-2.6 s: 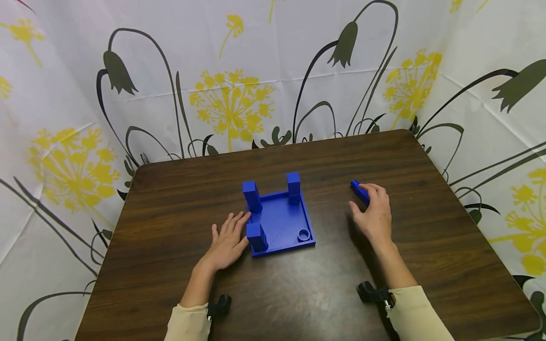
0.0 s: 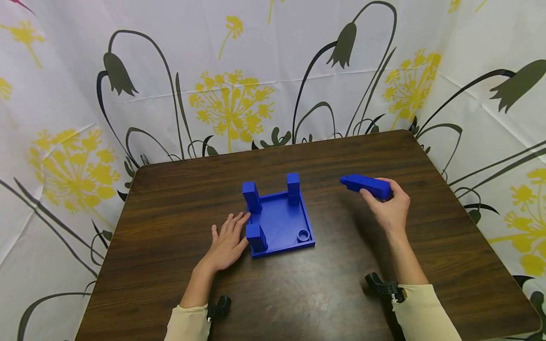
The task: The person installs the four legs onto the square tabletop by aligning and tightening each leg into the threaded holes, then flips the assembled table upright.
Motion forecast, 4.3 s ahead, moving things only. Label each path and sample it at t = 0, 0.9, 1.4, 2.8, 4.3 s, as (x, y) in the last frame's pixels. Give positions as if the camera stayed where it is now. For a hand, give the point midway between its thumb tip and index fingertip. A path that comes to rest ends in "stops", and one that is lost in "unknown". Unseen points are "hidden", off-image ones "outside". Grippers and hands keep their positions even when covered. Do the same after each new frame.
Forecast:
blue square table leg: (367, 186) (318, 206) (307, 218) (304, 226) (303, 223)
right hand: (357, 185) (306, 204) (293, 216) (289, 223) (289, 223)

